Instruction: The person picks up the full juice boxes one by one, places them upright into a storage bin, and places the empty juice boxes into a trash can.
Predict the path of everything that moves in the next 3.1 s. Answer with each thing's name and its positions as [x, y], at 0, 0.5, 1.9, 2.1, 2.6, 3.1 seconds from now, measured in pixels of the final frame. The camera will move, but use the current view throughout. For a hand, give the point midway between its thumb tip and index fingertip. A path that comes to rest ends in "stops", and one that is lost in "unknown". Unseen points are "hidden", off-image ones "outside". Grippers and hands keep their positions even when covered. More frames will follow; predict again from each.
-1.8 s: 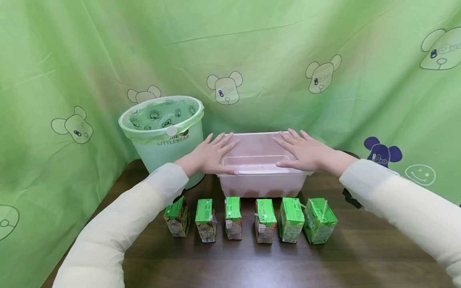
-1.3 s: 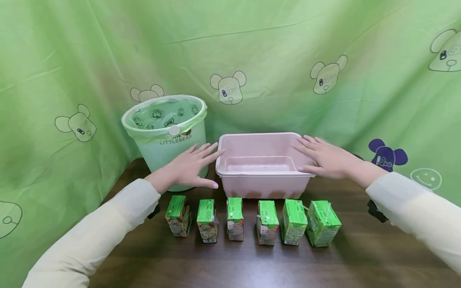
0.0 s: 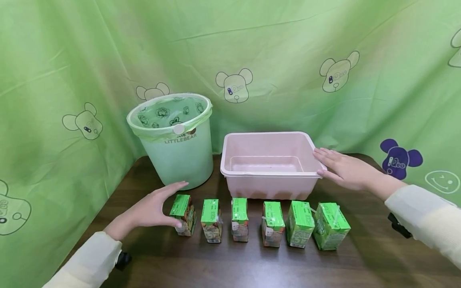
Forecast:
small juice box with green top and orange sides: [184, 215] [183, 215] [180, 199] [182, 190] [212, 164] [248, 147]
left hand: [198, 204] [199, 209] [196, 191] [199, 182] [229, 155] [267, 137]

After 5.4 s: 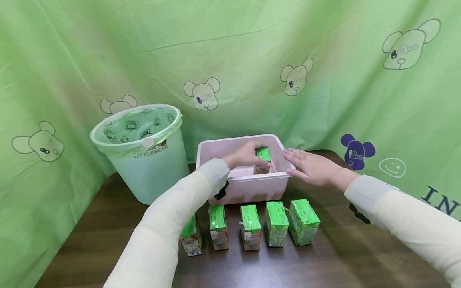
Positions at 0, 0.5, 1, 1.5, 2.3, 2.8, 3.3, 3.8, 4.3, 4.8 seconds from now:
left hand: [282, 155] [284, 158] [286, 161] [284, 162] [281, 160] [275, 154] [257, 154] [236, 164] [215, 186] [203, 206]

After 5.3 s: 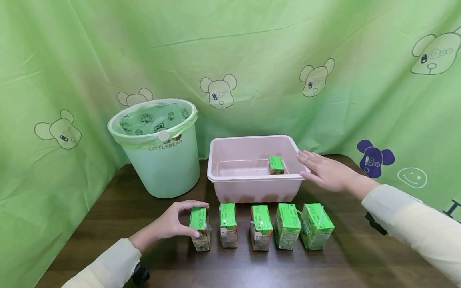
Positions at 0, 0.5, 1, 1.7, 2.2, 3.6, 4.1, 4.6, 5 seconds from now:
small juice box with green top and orange sides: [200, 229] [200, 229] [200, 229] [196, 221] [196, 203] [238, 151] [249, 152] [254, 156] [257, 159]
left hand: [217, 218] [219, 221] [220, 221] [216, 212] [215, 194] [257, 138] [269, 139] [273, 144] [277, 147]

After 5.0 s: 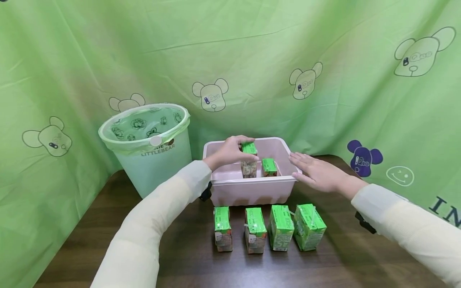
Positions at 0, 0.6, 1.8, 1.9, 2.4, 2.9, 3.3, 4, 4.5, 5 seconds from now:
left hand: [269, 149] [270, 154] [274, 167] [274, 167] [273, 167] [273, 167] [273, 166] [266, 160] [256, 161] [243, 169]

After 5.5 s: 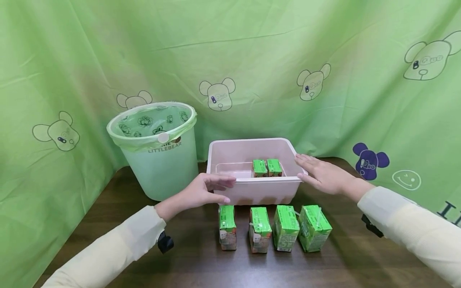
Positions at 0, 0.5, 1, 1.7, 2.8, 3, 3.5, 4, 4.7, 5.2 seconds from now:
small juice box with green top and orange sides: [227, 228] [227, 228] [228, 228] [228, 229] [226, 192] [227, 180] [233, 155] [241, 150] [240, 155] [241, 161]
left hand: [244, 190] [245, 210] [247, 219] [248, 220] [244, 181] [245, 168] [251, 141] [259, 136] [259, 143] [259, 151]

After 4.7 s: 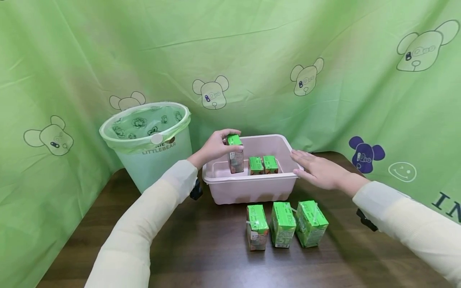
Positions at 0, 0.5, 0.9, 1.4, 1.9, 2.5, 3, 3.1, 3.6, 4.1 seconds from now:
small juice box with green top and orange sides: [236, 154] [236, 159] [238, 162] [239, 164] stops
left hand: [254, 140] [254, 148] [257, 154] [258, 159] [258, 163] stops

